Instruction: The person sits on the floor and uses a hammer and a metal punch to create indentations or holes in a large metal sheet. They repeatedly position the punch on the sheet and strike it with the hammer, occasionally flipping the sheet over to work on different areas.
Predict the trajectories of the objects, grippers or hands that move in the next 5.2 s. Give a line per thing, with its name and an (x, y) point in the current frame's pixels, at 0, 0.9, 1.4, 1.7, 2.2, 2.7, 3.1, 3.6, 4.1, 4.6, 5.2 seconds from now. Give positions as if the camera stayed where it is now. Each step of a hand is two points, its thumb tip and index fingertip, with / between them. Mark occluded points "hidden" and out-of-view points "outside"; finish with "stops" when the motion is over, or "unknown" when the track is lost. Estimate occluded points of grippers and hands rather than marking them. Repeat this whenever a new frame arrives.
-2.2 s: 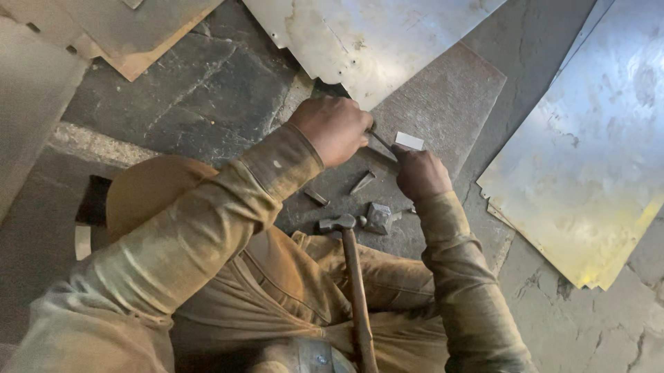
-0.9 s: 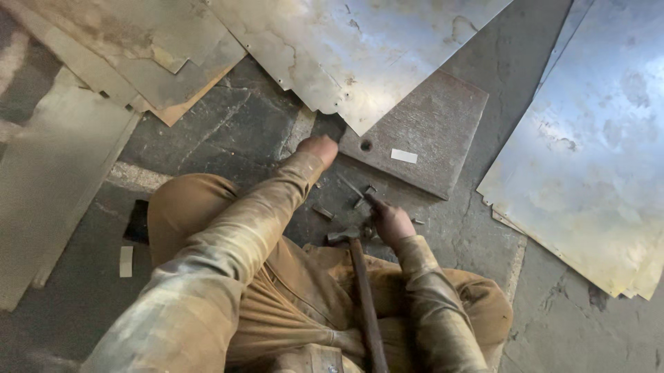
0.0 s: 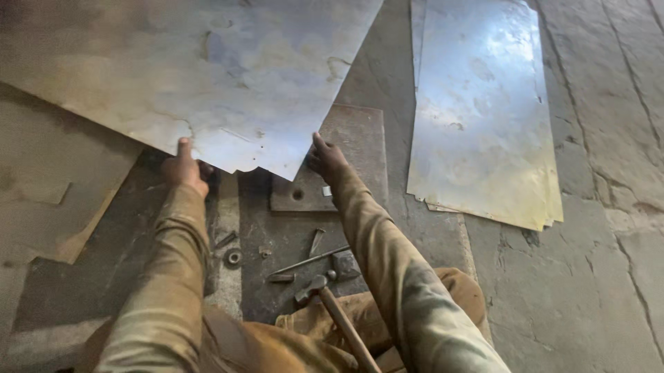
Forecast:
large notched metal sheet: (223, 73) (351, 119) (353, 109) (288, 174) (288, 174) (288, 174) (288, 174) (371, 106) (365, 100) (365, 120) (365, 120)
small rectangular metal strip: (328, 191) hidden hidden hidden (352, 221) (355, 234) stops
small metal rivet: hidden hidden hidden hidden hidden (81, 346) (253, 337) (329, 266) (319, 229) hidden hidden
left hand: (183, 133)/(194, 145) (251, 110)/(257, 118) (235, 102)/(241, 100) (66, 247)/(73, 255) (120, 323)/(125, 324) (96, 341)/(93, 337) (258, 348)/(247, 343) (268, 167)/(265, 165) (265, 158)/(268, 162) (263, 180)/(267, 187) (255, 182)/(258, 185)
right hand: (310, 129)/(304, 134) (352, 207)/(358, 193) (365, 212)/(357, 202) (350, 215)/(340, 213) (358, 215)/(348, 201) (353, 218)/(347, 198) (294, 314)/(278, 306) (340, 244)/(336, 243) (319, 211)/(314, 208) (312, 195)/(296, 190) (313, 197)/(296, 191)

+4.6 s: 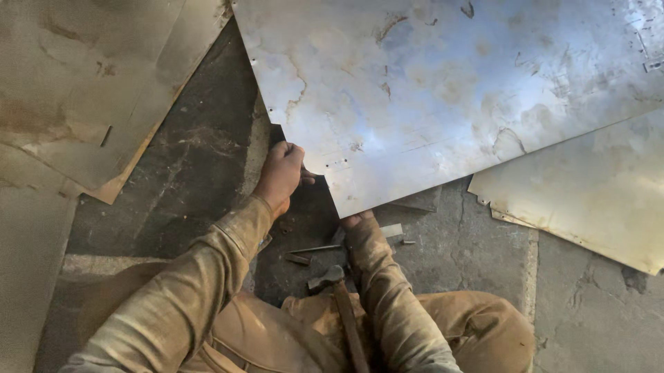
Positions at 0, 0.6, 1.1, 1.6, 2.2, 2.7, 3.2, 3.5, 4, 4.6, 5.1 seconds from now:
large notched metal sheet: (436, 88) (436, 90) (454, 66) (438, 80) (443, 75) (457, 82) (509, 66) (467, 82) (470, 98) (478, 82) (470, 118)
ball-peen hammer with wooden handle: (347, 316) (347, 316) (347, 316) (347, 316) (347, 316) (347, 316) (347, 316) (347, 316) (359, 332) (373, 351) outside
left hand: (300, 147)/(303, 154) (292, 146)/(295, 150) (315, 158)/(312, 150) (321, 163)/(324, 158) (301, 155)/(317, 153) (284, 119)/(287, 108) (320, 25)/(292, 7) (321, 104)/(315, 108) (346, 137)/(321, 133) (334, 156)/(340, 138) (320, 183)/(340, 136)
right hand: (356, 167)/(340, 159) (353, 175)/(336, 163) (369, 161)/(352, 148) (390, 185)/(358, 160) (351, 183)/(351, 163) (354, 181)/(356, 161) (397, 141)/(398, 123) (339, 159)/(346, 135) (331, 166)/(318, 154) (373, 358)/(394, 302) (351, 258)/(344, 252)

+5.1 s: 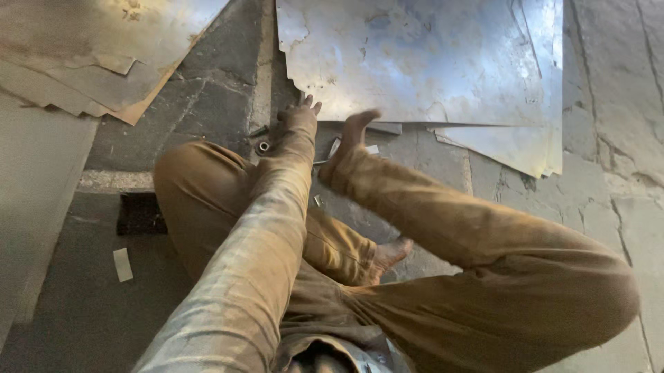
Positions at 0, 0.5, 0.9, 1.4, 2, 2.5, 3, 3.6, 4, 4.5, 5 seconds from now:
large notched metal sheet: (415, 60) (404, 55) (394, 68) stops
ball-peen hammer with wooden handle: (424, 221) (502, 214) (422, 240) (374, 221) (372, 216) (372, 216) (372, 216) (372, 216) (366, 158) (354, 92) (351, 175)
small rectangular metal strip: (371, 149) (371, 149) (346, 127) (313, 99) (315, 86) (315, 84) (316, 85) (318, 94) stops
left hand: (307, 132)/(320, 95) (336, 121)/(335, 119) (374, 159)/(371, 154) (310, 111)/(314, 111) (308, 105)/(306, 103) (291, 88)/(289, 91) (311, 101)/(301, 100) (313, 103)/(301, 102) (315, 102)/(302, 98) stops
right hand: (346, 163)/(339, 159) (442, 209)/(445, 190) (420, 272)/(424, 247) (374, 231)/(368, 230) (326, 110)/(322, 92) (320, 109)/(320, 96) (321, 109)/(320, 97) (357, 159)/(360, 137) (365, 199)/(372, 171) (358, 152)/(371, 117) (347, 193)/(340, 183)

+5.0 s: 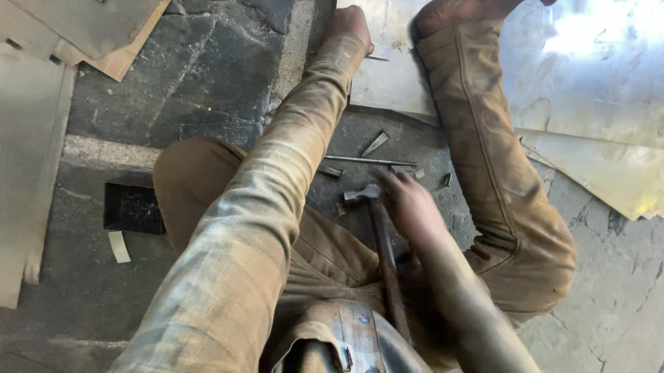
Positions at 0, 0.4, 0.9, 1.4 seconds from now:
right hand: (381, 197)/(375, 180) (332, 145)/(327, 131) (383, 60)/(387, 53) (394, 232)/(398, 213)

